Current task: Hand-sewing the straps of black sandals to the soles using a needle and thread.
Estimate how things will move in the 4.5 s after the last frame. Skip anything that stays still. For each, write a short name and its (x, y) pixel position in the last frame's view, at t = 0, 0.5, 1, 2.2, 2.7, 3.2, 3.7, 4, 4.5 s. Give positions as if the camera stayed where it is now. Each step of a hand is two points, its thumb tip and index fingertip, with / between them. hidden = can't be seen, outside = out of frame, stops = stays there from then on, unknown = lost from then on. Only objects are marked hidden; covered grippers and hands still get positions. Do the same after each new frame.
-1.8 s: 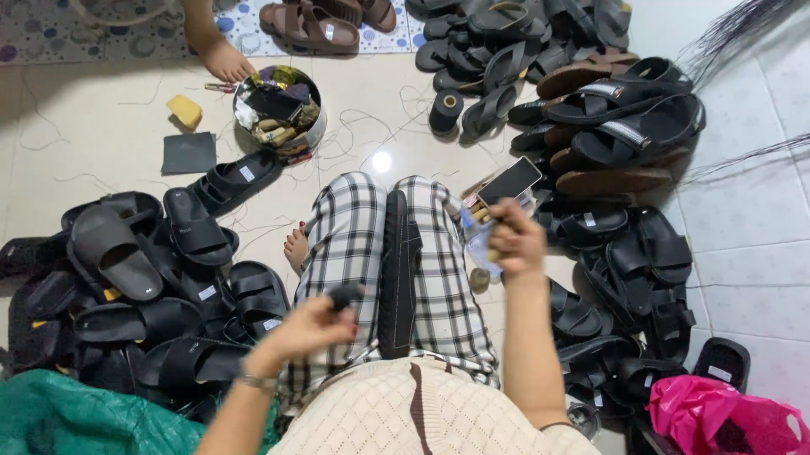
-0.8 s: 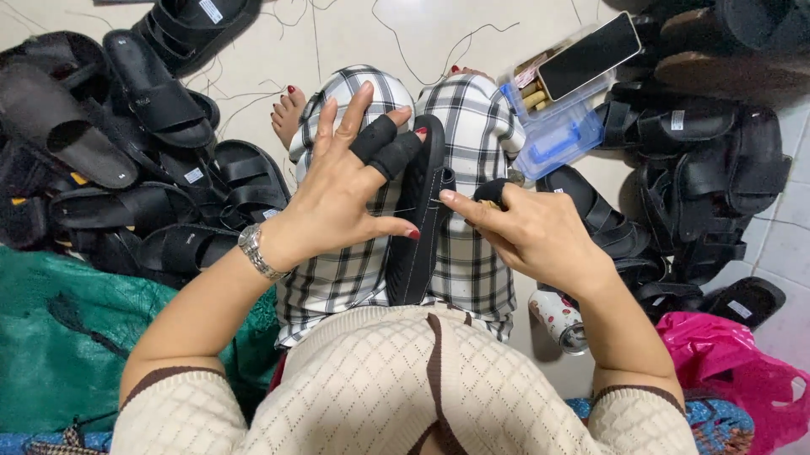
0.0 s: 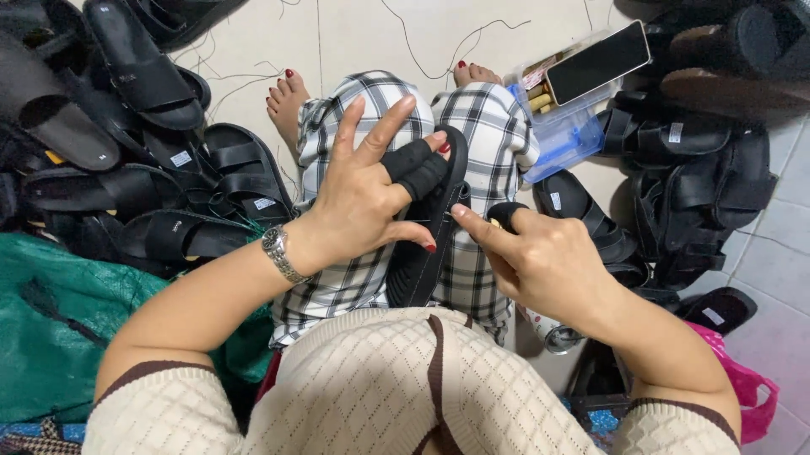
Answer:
black slide sandal with stitched sole: (425, 217) (430, 223) (421, 232) (443, 227) stops
wooden-handled sewing awl: (491, 221) (472, 218) (457, 221) (489, 245) (521, 244) (751, 245) (554, 250) (569, 193) (563, 201)
sewing thread: (428, 220) (423, 216) (422, 215) (458, 224) (467, 219) (442, 209) (465, 222) (467, 216) hidden
left hand: (435, 243)/(446, 160) (426, 232)/(406, 195) (416, 246)/(408, 226) (437, 237)/(433, 207) (403, 222)/(408, 202) (277, 175)/(254, 184) (416, 281)/(406, 278) (425, 249)/(380, 248) (256, 210)/(239, 218)
right hand: (500, 247)/(461, 206) (477, 227)/(470, 206) (466, 227)/(461, 216) (502, 231)/(494, 222) (503, 233)/(509, 228) (713, 207)/(719, 200) (505, 247)/(499, 248) (541, 182)/(528, 193) (557, 196)/(552, 155)

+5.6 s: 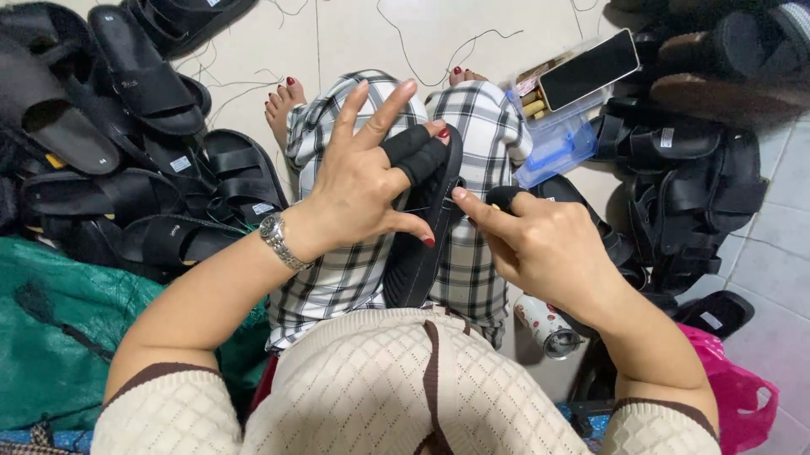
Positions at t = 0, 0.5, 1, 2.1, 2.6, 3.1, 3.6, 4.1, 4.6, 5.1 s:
wooden-handled sewing awl: (489, 207) (467, 202) (456, 196) (484, 224) (577, 206) (576, 168) (584, 161) (498, 199) (507, 193) (491, 197)
sewing thread: (424, 210) (423, 205) (426, 189) (438, 195) (418, 184) (465, 194) (448, 195) (432, 197) (427, 198) (423, 199)
left hand: (429, 241)/(444, 145) (420, 227)/(396, 190) (438, 233)/(416, 211) (423, 215)/(410, 171) (332, 170)/(299, 125) (424, 226)/(413, 202) (272, 192)/(258, 209) (419, 231)/(436, 126) (422, 230)/(440, 136) (425, 228)/(440, 140)
right hand: (499, 229)/(461, 189) (475, 212)/(474, 194) (472, 204)/(461, 197) (496, 222)/(486, 206) (569, 179)/(581, 147) (556, 164)/(535, 177) (557, 161)/(553, 122) (499, 211)/(468, 184) (505, 206)/(467, 180) (502, 217)/(461, 183)

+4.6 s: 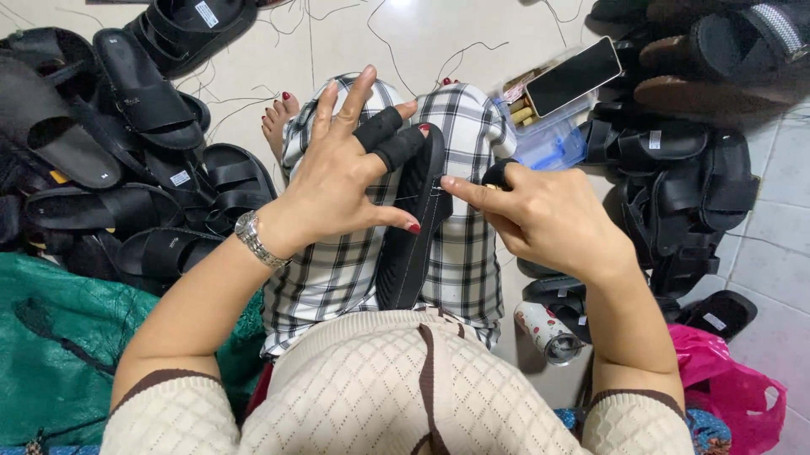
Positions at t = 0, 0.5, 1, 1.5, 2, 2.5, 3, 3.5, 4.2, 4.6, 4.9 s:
wooden-handled sewing awl: (489, 188) (474, 193) (454, 189) (447, 190) (534, 234) (491, 215) (694, 195) (530, 196) (536, 190) (478, 202) (475, 200)
sewing thread: (413, 197) (409, 198) (412, 193) (415, 186) (419, 196) (439, 191) (449, 198) (458, 204) (432, 200) (417, 198) (412, 199)
left hand: (409, 229)/(422, 136) (413, 227)/(423, 141) (420, 225)/(412, 151) (406, 208)/(405, 193) (413, 230)/(380, 161) (435, 227)/(412, 162) (267, 167)/(243, 176) (421, 258)/(419, 256) (249, 166)/(231, 171) (413, 233)/(417, 138) (415, 232)/(416, 145)
right hand: (488, 201)/(449, 177) (486, 212)/(444, 180) (464, 197)/(448, 176) (455, 198)/(454, 187) (504, 246)/(500, 206) (485, 231)/(472, 215) (656, 179)/(671, 145) (509, 192)/(498, 197) (532, 185)/(522, 145) (488, 215)/(454, 185) (485, 209)/(448, 183)

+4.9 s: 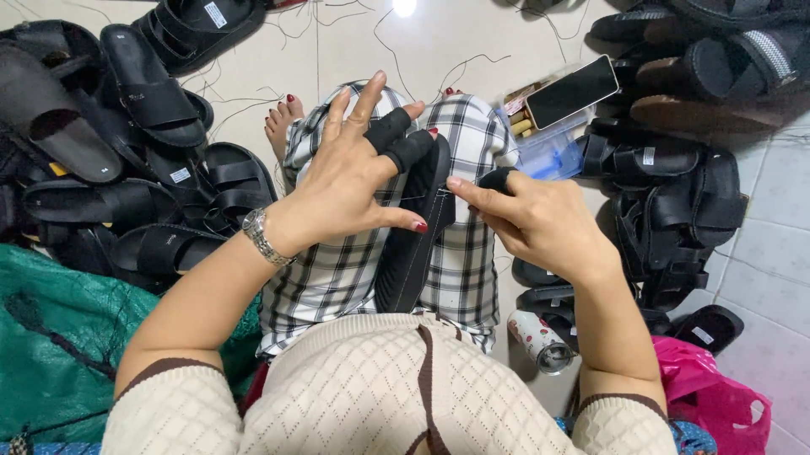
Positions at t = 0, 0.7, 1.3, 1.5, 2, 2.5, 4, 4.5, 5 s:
wooden-handled sewing awl: (478, 200) (459, 194) (460, 194) (459, 194) (531, 230) (493, 219) (532, 181) (499, 186) (486, 185)
sewing thread: (418, 197) (422, 192) (426, 188) (434, 187) (441, 200) (443, 199) hidden (426, 188) (424, 190)
left hand: (419, 229)/(424, 145) (431, 229)/(405, 170) (408, 207)/(417, 186) (434, 225)/(418, 202) (432, 233)/(401, 157) (429, 220)/(418, 175) (274, 167)/(249, 177) (421, 229)/(432, 133) (432, 225)/(435, 139)
right hand: (487, 208)/(454, 182) (470, 205)/(454, 185) (470, 202)/(472, 192) (476, 206)/(468, 192) (487, 238)/(501, 207) (501, 214)/(486, 191) (533, 176)/(526, 134) (509, 196)/(467, 173) (510, 189)/(478, 170)

